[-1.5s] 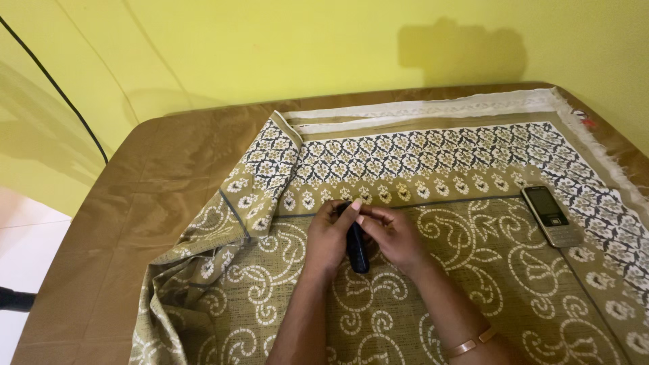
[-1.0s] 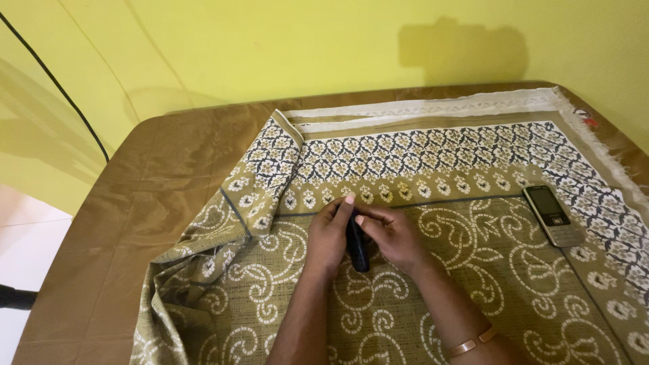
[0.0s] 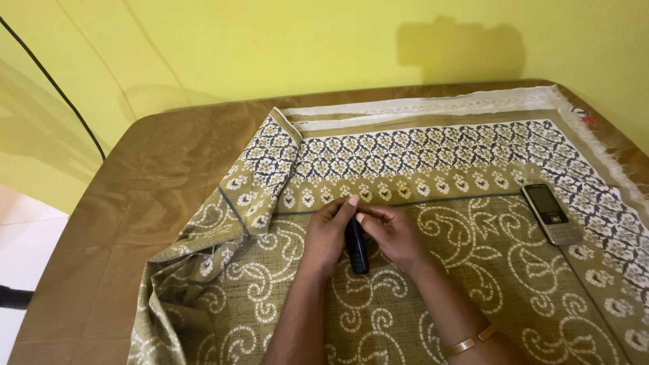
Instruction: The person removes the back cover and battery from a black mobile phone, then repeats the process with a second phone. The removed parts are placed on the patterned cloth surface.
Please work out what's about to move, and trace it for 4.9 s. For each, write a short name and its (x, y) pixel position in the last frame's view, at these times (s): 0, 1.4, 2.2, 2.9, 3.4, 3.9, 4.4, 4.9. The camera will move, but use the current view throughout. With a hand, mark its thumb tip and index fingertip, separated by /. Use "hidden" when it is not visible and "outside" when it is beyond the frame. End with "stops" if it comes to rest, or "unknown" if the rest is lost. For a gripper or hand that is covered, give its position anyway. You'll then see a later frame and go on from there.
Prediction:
black mobile phone body: (355, 241) (342, 227) (333, 224) (334, 224) (338, 226) stops
dark blue phone back cover: (359, 242) (347, 225) (350, 212) (355, 206) (379, 191) (404, 187) (409, 189) (411, 191)
left hand: (351, 200)/(361, 206) (318, 193)/(340, 202) (303, 198)/(330, 195) (305, 197)/(327, 191) (309, 197)/(339, 195) (315, 195)/(338, 193) (318, 197)/(339, 192) (322, 196)/(338, 190)
right hand: (361, 217)/(353, 209) (358, 234)/(345, 209) (368, 220)/(357, 197) (358, 222)/(361, 188) (382, 198)/(382, 182) (407, 199)/(414, 177) (410, 210)/(423, 173) (375, 198)/(374, 186)

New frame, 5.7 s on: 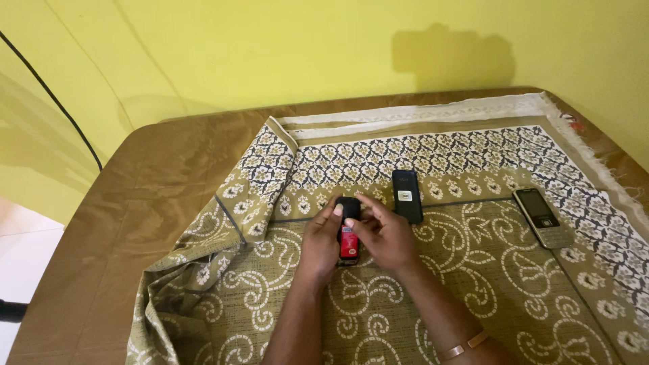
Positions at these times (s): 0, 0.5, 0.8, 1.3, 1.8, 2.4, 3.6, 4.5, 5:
black mobile phone body: (348, 229) (352, 223) (341, 217) (342, 216) (322, 213) (338, 217) (350, 217) (344, 218) (343, 218)
red phone battery: (349, 242) (354, 236) (347, 227) (348, 225) (323, 224) (342, 226) hidden (346, 229) (346, 228)
left hand: (336, 210)/(344, 196) (345, 210)/(356, 211) (329, 204)/(342, 205) (341, 210)/(342, 197) (303, 204)/(316, 191) (328, 210)/(337, 196) (355, 213)/(344, 189) (324, 202)/(342, 197) (321, 205)/(340, 195)
right hand: (351, 224)/(358, 195) (363, 215)/(373, 186) (383, 214)/(398, 191) (391, 215)/(400, 186) (390, 213)/(402, 183) (362, 217)/(362, 200) (358, 228)/(359, 214) (352, 227)/(349, 211) (372, 203)/(363, 198)

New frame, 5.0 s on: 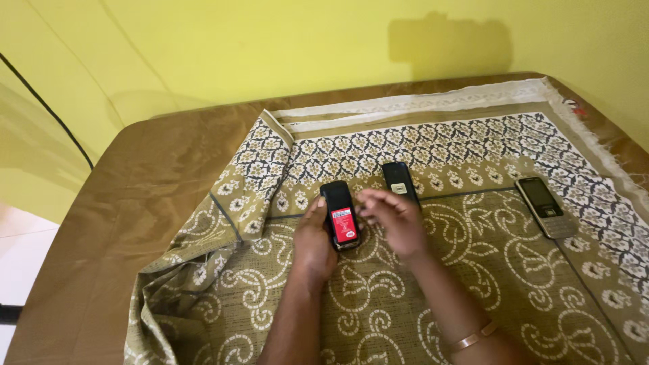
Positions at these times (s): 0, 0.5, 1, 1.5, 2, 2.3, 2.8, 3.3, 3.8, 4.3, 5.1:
left hand: (318, 202)/(337, 192) (314, 200)/(333, 189) (321, 200)/(339, 193) (326, 203)/(338, 193) (333, 202)/(343, 191) (333, 201)/(343, 192) (332, 202)/(344, 193) (335, 202)/(347, 191) (335, 204)/(347, 192) (338, 202)/(348, 192) (341, 202)/(350, 191)
right hand: (369, 199)/(360, 194) (366, 202)/(357, 197) (352, 223)/(347, 210) (345, 226)/(345, 208) (346, 223)/(348, 207) stops

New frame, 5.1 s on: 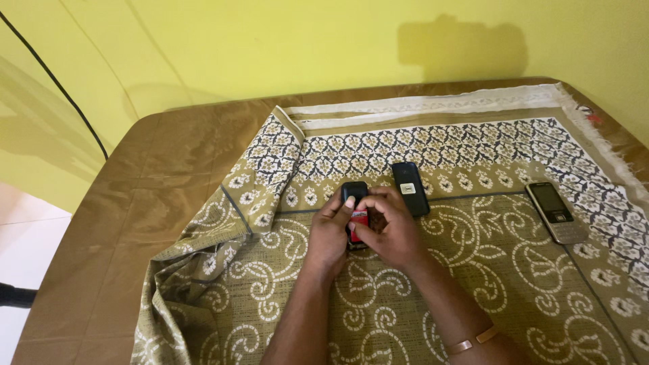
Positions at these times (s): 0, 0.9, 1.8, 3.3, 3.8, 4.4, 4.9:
black mobile phone body: (356, 215) (358, 217) (352, 213) (348, 211) (371, 194) (364, 199) (365, 202)
red phone battery: (359, 225) (359, 227) (358, 222) (369, 226) (385, 207) (379, 209) (381, 210)
left hand: (349, 201)/(359, 190) (349, 201)/(359, 187) (343, 199)/(350, 187) (333, 196)/(340, 186) (378, 230)/(359, 189) (372, 233)/(349, 197) (371, 233)/(353, 203)
right hand: (354, 227)/(360, 207) (353, 229)/(361, 212) (351, 234)/(364, 207) (363, 224)/(363, 221) (381, 202)/(383, 201) (372, 209)/(378, 201) (372, 209)/(379, 201)

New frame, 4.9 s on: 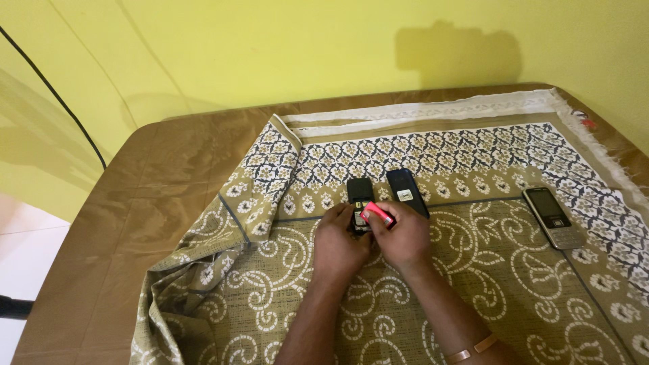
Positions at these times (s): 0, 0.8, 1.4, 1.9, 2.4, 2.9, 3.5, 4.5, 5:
red phone battery: (377, 214) (411, 208) hidden hidden (418, 203) (414, 207) (419, 200) (406, 198) (406, 200)
right hand: (368, 213)/(376, 205) (406, 211)/(408, 201) (405, 211)/(403, 210) (405, 213)/(402, 213) (412, 202)/(414, 192) (406, 196)/(409, 193) (409, 205)/(424, 180) (413, 203)/(419, 199) (412, 205)/(417, 201)

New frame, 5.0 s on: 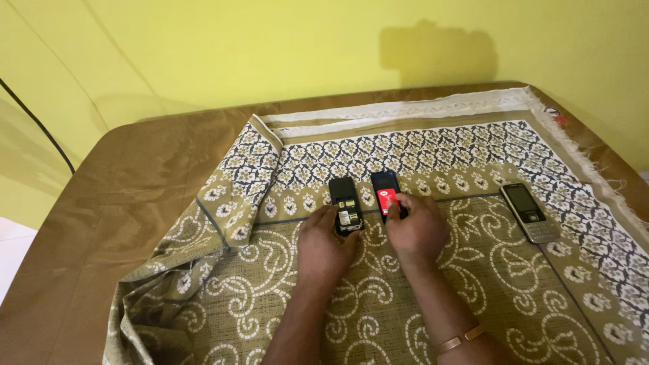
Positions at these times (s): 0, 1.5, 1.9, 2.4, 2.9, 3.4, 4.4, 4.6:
left hand: (359, 238)/(334, 211) (361, 237)/(334, 208) (360, 238)/(333, 208) (358, 236)/(335, 209) (356, 229)/(334, 213) (353, 226)/(333, 216) (346, 224)/(334, 213) (349, 230)/(333, 212)
right hand: (394, 206)/(399, 201) (391, 206)/(402, 197) (374, 211)/(412, 177) (380, 213)/(402, 185) (374, 210)/(399, 190) (376, 215)/(403, 185) (377, 213)/(408, 177) (379, 214)/(409, 177)

